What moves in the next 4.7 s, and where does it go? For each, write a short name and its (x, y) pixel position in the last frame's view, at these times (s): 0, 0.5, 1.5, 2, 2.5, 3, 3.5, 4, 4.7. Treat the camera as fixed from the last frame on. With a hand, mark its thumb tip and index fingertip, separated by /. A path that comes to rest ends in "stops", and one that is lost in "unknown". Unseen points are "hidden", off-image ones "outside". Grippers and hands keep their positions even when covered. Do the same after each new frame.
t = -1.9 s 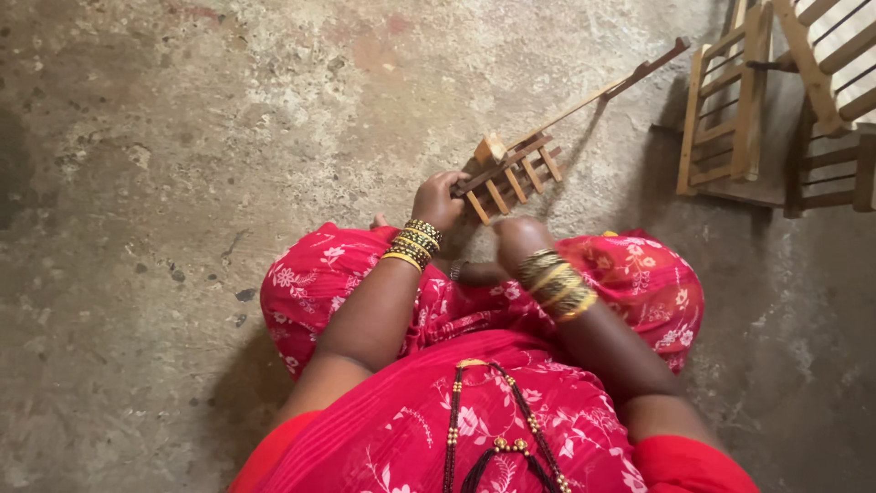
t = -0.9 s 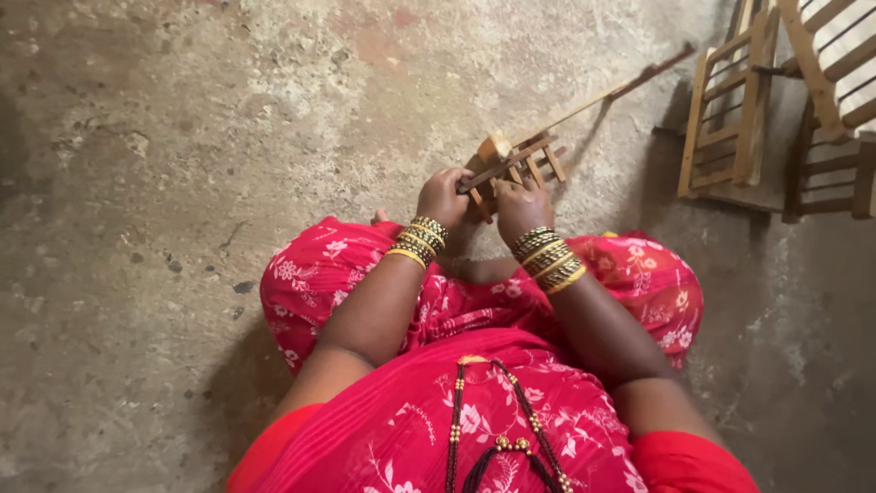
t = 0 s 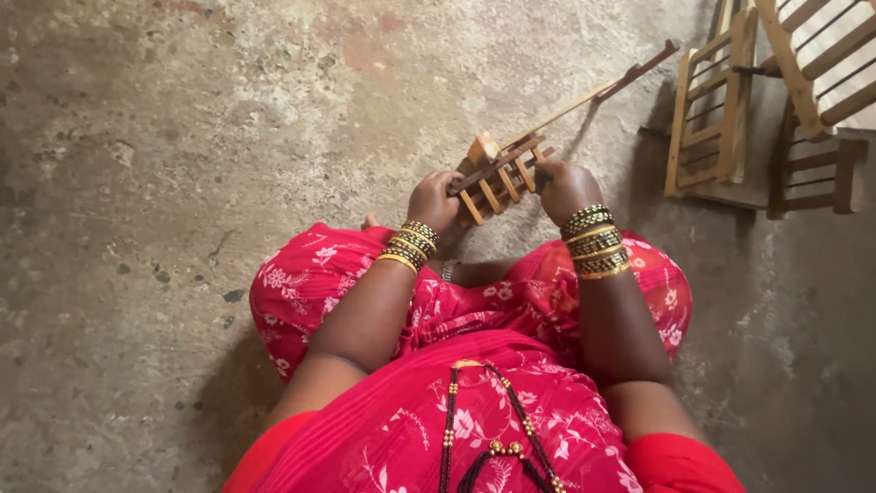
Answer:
small dark wooden toy cart: (500, 171) (501, 171) (476, 148) (446, 149) (449, 151) (468, 135) (461, 156) (452, 162) (460, 161)
black sandpaper piece: (541, 179) (549, 213) (569, 186) (564, 186) (565, 184) (567, 183) (567, 186) (547, 197) (512, 181)
left hand: (451, 197)/(460, 178) (451, 192)/(458, 174) (426, 166)/(430, 142) (418, 184)/(404, 175) (409, 185)/(399, 177) (502, 178)/(466, 138) (450, 207)/(453, 172) (437, 218)/(416, 151) (460, 217)/(467, 196)
right hand: (546, 178)/(536, 169) (562, 217)/(546, 207) (574, 190)/(571, 175) (570, 190)/(569, 174) (573, 187)/(574, 171) (574, 186)/(573, 169) (576, 189)/(571, 175) (560, 194)/(555, 184) (519, 183)/(522, 170)

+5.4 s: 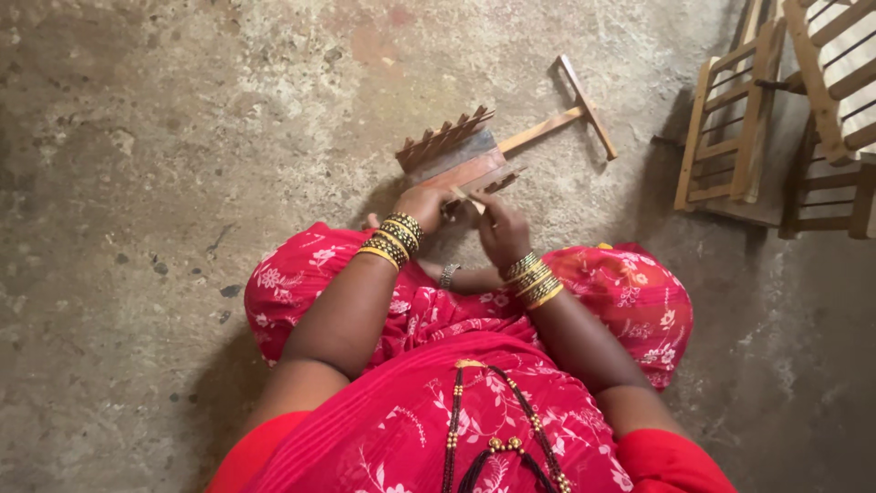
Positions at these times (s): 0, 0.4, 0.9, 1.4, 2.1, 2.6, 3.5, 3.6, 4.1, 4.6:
black sandpaper piece: (472, 204) (528, 178) (515, 174) (493, 181) (459, 193) (517, 176) (506, 180) (494, 190) (423, 139) (484, 119)
left hand: (445, 213)/(459, 203) (451, 219)/(459, 198) (463, 212)/(458, 188) (471, 190)/(480, 184) (442, 212)/(448, 194) (456, 212)/(457, 197) (456, 208)/(460, 201) (455, 208)/(459, 198) (465, 210)/(467, 207) (460, 209)/(459, 208)
right hand: (479, 211)/(471, 194) (532, 174)/(530, 196) (523, 179)/(517, 191) (491, 192)/(507, 179) (473, 210)/(454, 195) (521, 189)/(500, 182) (507, 198)/(498, 178) (501, 204)/(490, 187) (443, 144)/(420, 135) (498, 133)/(479, 128)

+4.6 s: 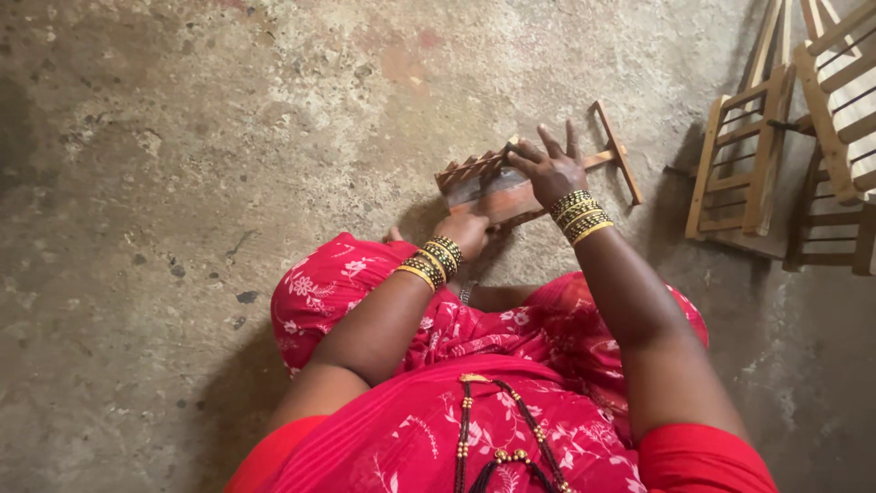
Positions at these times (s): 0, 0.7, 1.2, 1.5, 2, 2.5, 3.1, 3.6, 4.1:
black sandpaper piece: (515, 149) (535, 145) (581, 188) (517, 225) hidden hidden hidden hidden (486, 217)
left hand: (486, 234)/(484, 233) (482, 234)/(485, 229) (482, 236)/(485, 225) (481, 236)/(483, 227) (500, 222)/(498, 224) (491, 201)/(469, 181) (489, 198)/(467, 177) (486, 195)/(469, 179) (485, 198)/(472, 183)
right hand: (528, 164)/(509, 157) (542, 153)/(523, 146) (583, 195)/(575, 182) (528, 234)/(520, 219) (551, 202)/(541, 198) (497, 231)/(503, 213) (509, 232)/(498, 221) (496, 231)/(487, 219) (501, 230)/(485, 220)

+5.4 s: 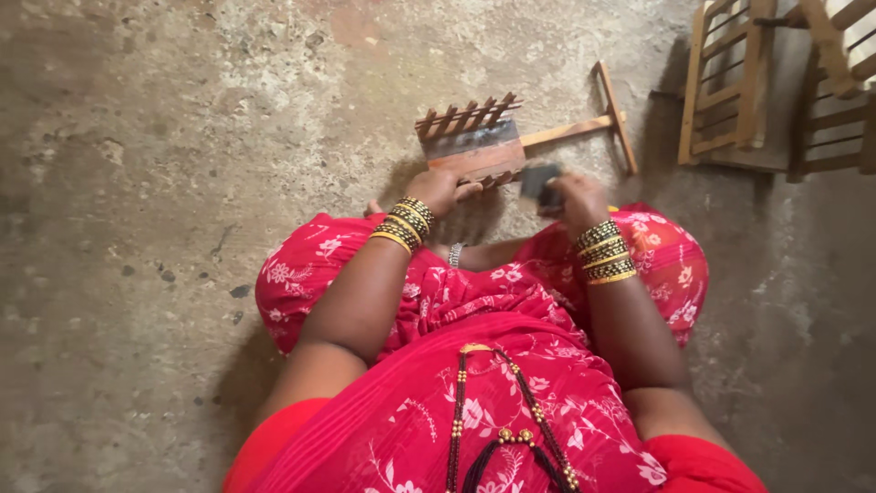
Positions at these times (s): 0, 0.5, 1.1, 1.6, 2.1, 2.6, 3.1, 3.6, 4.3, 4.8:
small dark wooden toy cart: (475, 149) (486, 144) (490, 138) (480, 139) (473, 116) (229, 43) (151, 74) (193, 100) (171, 74) (171, 74)
black sandpaper piece: (541, 183) (477, 195) (492, 190) (503, 186) (498, 182) (495, 162) (493, 161) (513, 161) hidden hidden
large pale wooden toy cart: (849, 34) (849, 34) (849, 34) (849, 34) (849, 34) (849, 34) (849, 34) (849, 34) outside outside
left hand: (480, 187)/(467, 185) (472, 184)/(470, 183) (468, 183)/(467, 173) (459, 196)/(453, 162) (463, 144)/(446, 130) (253, 42)/(241, 48) (211, 69)/(191, 72) (238, 106)/(205, 101) (406, 125)/(384, 100) (407, 112)/(390, 95)
right hand: (550, 182)/(544, 175) (475, 198)/(477, 193) (473, 187)/(470, 184) (505, 189)/(506, 188) (502, 182)/(502, 177) (498, 165)/(502, 162) (495, 162)/(503, 159) (517, 159)/(518, 132) outside outside

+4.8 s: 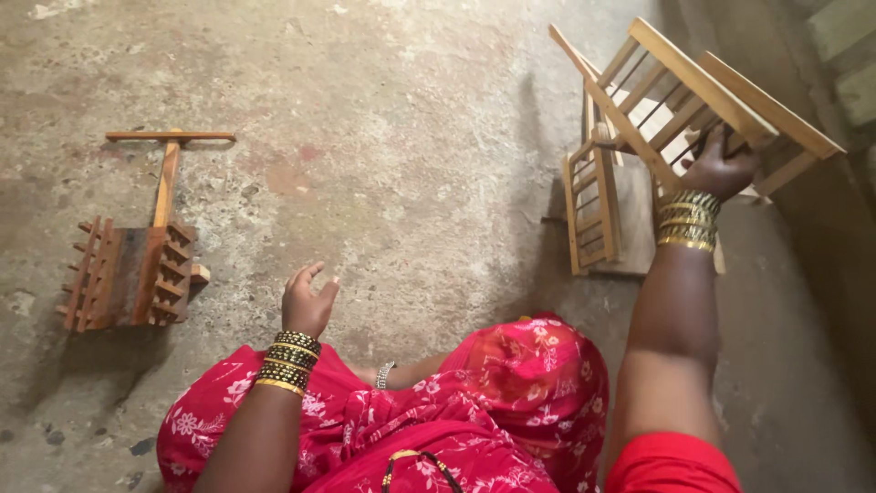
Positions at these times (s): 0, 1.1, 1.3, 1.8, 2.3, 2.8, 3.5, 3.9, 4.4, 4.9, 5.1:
black sandpaper piece: hidden (431, 281) (430, 289) (478, 279) (522, 269) (441, 256) (455, 271) (388, 247) (423, 256) (388, 249) (446, 277)
large pale wooden toy cart: (714, 130) (372, 227) (373, 233) (372, 224) (365, 227) (359, 221) (383, 220) (408, 223) (403, 221) (390, 217) (385, 217)
left hand: (335, 282)/(319, 267) (337, 261)/(326, 251) (320, 244)/(278, 219) (320, 242)/(310, 207) (343, 245)/(324, 202) (352, 243)/(345, 214) (350, 250)/(347, 217) (342, 246)/(334, 212) (322, 238)/(316, 221) (345, 236)/(340, 217) (344, 236)/(340, 219)
right hand: (719, 123)/(724, 130) (417, 298)/(433, 275) (414, 310)/(422, 301) (446, 302)/(451, 297) (508, 283)/(506, 272) (431, 280)/(427, 253) (453, 302)/(442, 272) (390, 273)/(383, 252) (422, 285)/(415, 262) (393, 283)/(385, 258) (446, 301)/(438, 281)

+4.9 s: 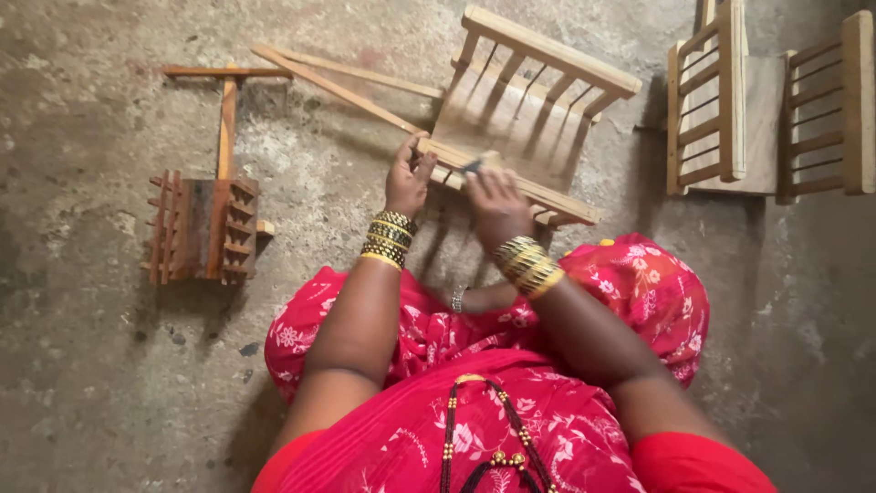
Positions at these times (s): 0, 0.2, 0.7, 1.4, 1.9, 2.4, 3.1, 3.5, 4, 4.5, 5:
black sandpaper piece: (479, 164) (543, 195) (488, 169) (494, 172) (482, 169) (601, 209) (566, 190) (589, 191) (563, 193) (620, 173) (613, 172)
large pale wooden toy cart: (520, 126) (517, 124) (515, 125) (515, 126) (516, 127) (514, 130) (515, 125) (519, 123) (507, 125) (485, 120) (475, 120)
left hand: (433, 150)/(426, 129) (430, 150)/(425, 130) (422, 150)/(417, 132) (422, 151)/(418, 134) (421, 151)/(416, 134) (425, 151)/(419, 132) (426, 146)/(418, 124) (522, 186)/(511, 184) (511, 178)/(456, 168) (454, 156)/(421, 135) (413, 108)/(405, 69)
right hand: (483, 201)/(475, 174) (542, 221)/(534, 199) (489, 202)/(483, 178) (495, 202)/(488, 179) (481, 199)/(475, 182) (592, 231)/(588, 207) (563, 218)/(551, 193) (595, 200)/(589, 176) (572, 201)/(567, 188) (627, 183)/(630, 166) (626, 182)/(628, 167)

